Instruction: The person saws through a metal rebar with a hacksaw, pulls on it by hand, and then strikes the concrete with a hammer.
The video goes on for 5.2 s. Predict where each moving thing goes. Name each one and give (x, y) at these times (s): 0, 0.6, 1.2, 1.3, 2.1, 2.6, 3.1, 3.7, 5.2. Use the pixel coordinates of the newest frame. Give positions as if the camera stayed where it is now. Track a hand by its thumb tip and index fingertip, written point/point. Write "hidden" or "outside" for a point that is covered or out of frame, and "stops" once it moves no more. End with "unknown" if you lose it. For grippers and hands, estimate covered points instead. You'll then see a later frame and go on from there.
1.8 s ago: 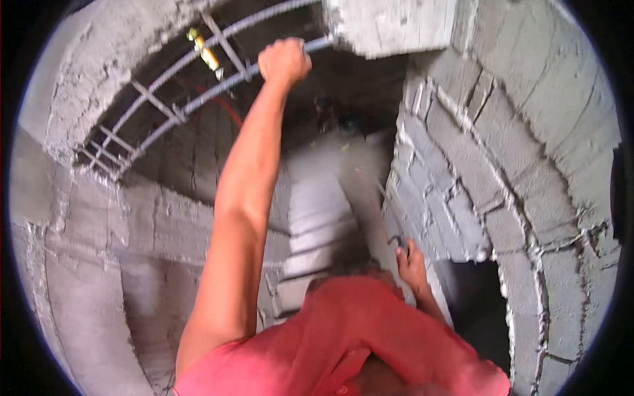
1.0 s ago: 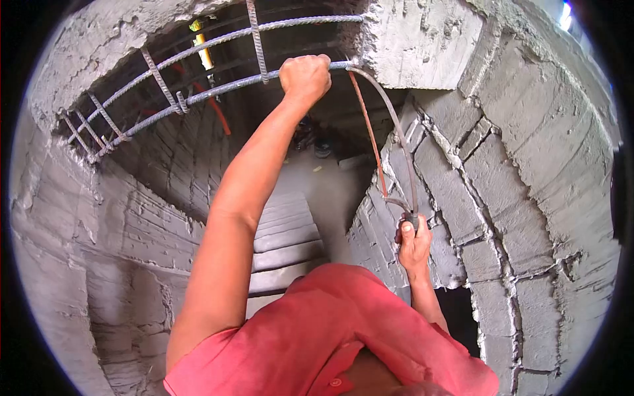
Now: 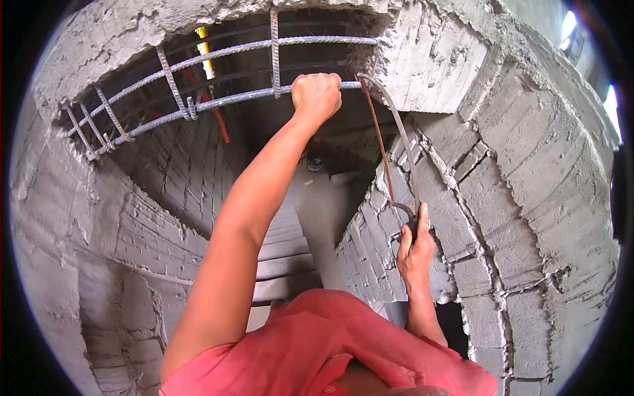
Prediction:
hacksaw with orange blade: (404, 144) (420, 134) (395, 97) (393, 101) (385, 89) (387, 92) (396, 132) (385, 94) (387, 100)
left hand: (335, 90)/(328, 85) (335, 88)/(327, 86) (346, 91)/(338, 83) (368, 103)/(366, 91) (414, 155)/(407, 145) (419, 160)/(404, 147) (422, 196)/(405, 185) (412, 160)/(401, 154) (417, 159)/(404, 157)
right hand: (408, 225)/(424, 199) (439, 205)/(450, 169) (401, 143)/(410, 110) (400, 148)/(407, 118) (398, 158)/(393, 161) (400, 168)/(398, 165) (402, 199)/(399, 197) (394, 175)/(392, 171) (392, 175)/(392, 172)

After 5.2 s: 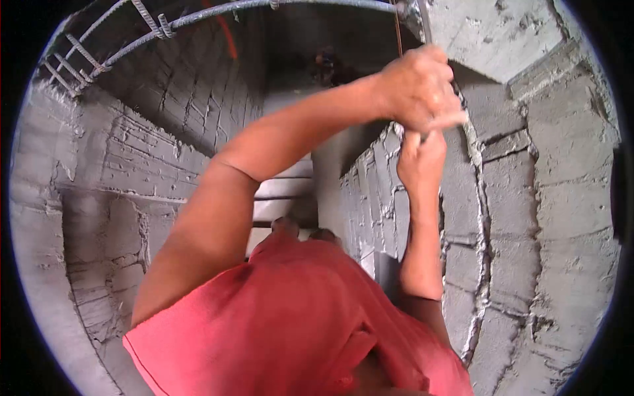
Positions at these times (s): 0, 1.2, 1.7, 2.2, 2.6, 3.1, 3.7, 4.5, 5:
hacksaw with orange blade: (427, 35) (428, 66) (431, 69) (420, 23) (394, 10) (406, 62) (420, 85) (455, 77) (411, 67)
left hand: (448, 123)/(432, 115) (444, 144)/(432, 136) (442, 156)/(429, 148) (449, 105)/(431, 95) (431, 90)/(417, 83) (387, 36)/(388, 26) (362, 13)/(355, 2) (364, 9)/(353, 1) (368, 10)/(352, 1)
right hand: (410, 132)/(412, 127) (412, 144)/(412, 136) (414, 155)/(415, 141) (411, 117)/(412, 110) (408, 121)/(408, 119) (387, 121)/(393, 127) (409, 166)/(413, 170) (453, 154)/(452, 153) (396, 139)/(399, 146)

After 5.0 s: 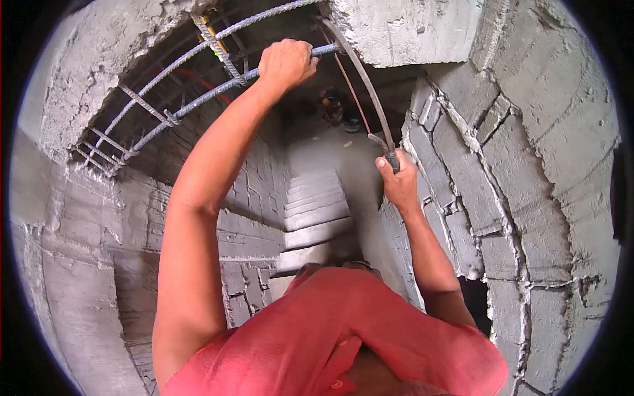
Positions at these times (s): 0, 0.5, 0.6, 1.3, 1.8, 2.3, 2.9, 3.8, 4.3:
hacksaw with orange blade: (369, 89) (363, 96) (368, 98) (400, 85) (382, 37) (350, 40) (366, 38) (410, 73) (398, 59)
left hand: (315, 57)/(302, 54) (313, 61)/(301, 55) (312, 60)/(302, 54) (322, 60)/(305, 56) (315, 55)/(303, 54) (312, 56)/(305, 53) (316, 59)/(304, 52) (295, 55)/(297, 41) (293, 56)/(296, 49)
right hand: (377, 156)/(386, 162) (376, 162)/(384, 167) (381, 168)/(388, 173) (446, 166)/(451, 165) (447, 89)/(441, 85) (411, 77)/(412, 63) (431, 77)/(433, 66) (452, 152)/(451, 114) (451, 138)/(449, 97)

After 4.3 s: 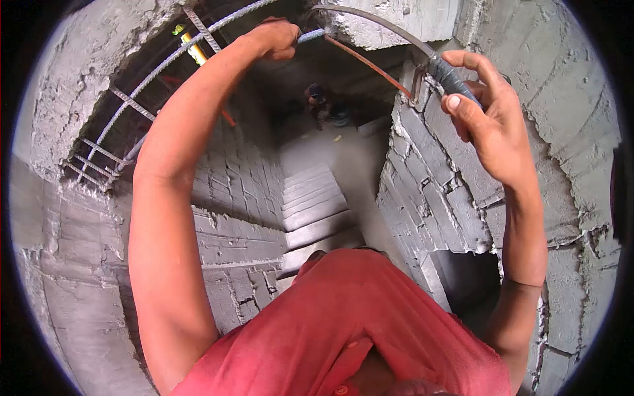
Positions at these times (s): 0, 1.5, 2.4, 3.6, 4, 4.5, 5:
hacksaw with orange blade: (396, 32) (398, 43) (372, 24) outside outside (357, 1) (373, 9)
left hand: (283, 47)/(286, 40) (296, 46)/(293, 42) (330, 64)/(332, 59) (329, 41)/(347, 39) (331, 38)/(349, 37) (329, 37)/(348, 38) (327, 34)/(342, 34)
right hand: (455, 98)/(447, 62) (448, 106)/(447, 92) (439, 83)/(435, 64) (383, 8)/outside outside (361, 12)/(383, 0) outside

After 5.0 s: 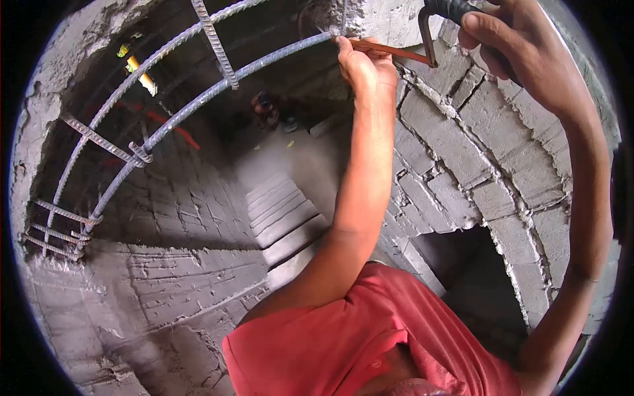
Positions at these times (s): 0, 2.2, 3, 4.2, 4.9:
hacksaw with orange blade: (421, 20) hidden (457, 38) (379, 88) (316, 95)

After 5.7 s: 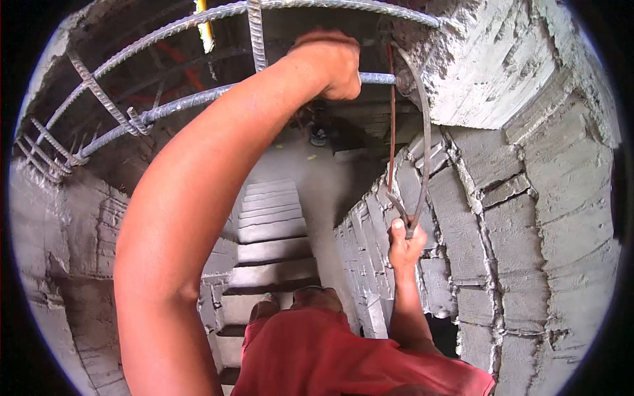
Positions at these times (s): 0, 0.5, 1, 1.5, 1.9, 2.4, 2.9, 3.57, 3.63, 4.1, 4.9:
hacksaw with orange blade: (426, 134) (455, 143) (365, 246) (366, 271) (369, 254) (367, 281) (318, 290) (151, 258) (143, 263) (88, 258) (55, 289)
left hand: (340, 74)/(335, 66) (337, 69)/(334, 62) (343, 71)/(340, 57) (338, 80)/(335, 75) (335, 83)/(335, 78) (347, 89)/(338, 75) (266, 241)/(266, 229) (159, 283)/(172, 282) (158, 295)/(174, 294) (125, 324)/(138, 309) (90, 350)/(87, 324)
right hand: (395, 217)/(394, 225) (392, 237)/(394, 247) (365, 296)/(370, 302) (368, 301)/(372, 303) (381, 295)/(382, 294) (369, 307)/(375, 291) (326, 321)/(336, 305) (193, 337)/(202, 329) (182, 337)/(194, 332) (123, 348)/(132, 331) (77, 334)/(87, 328)

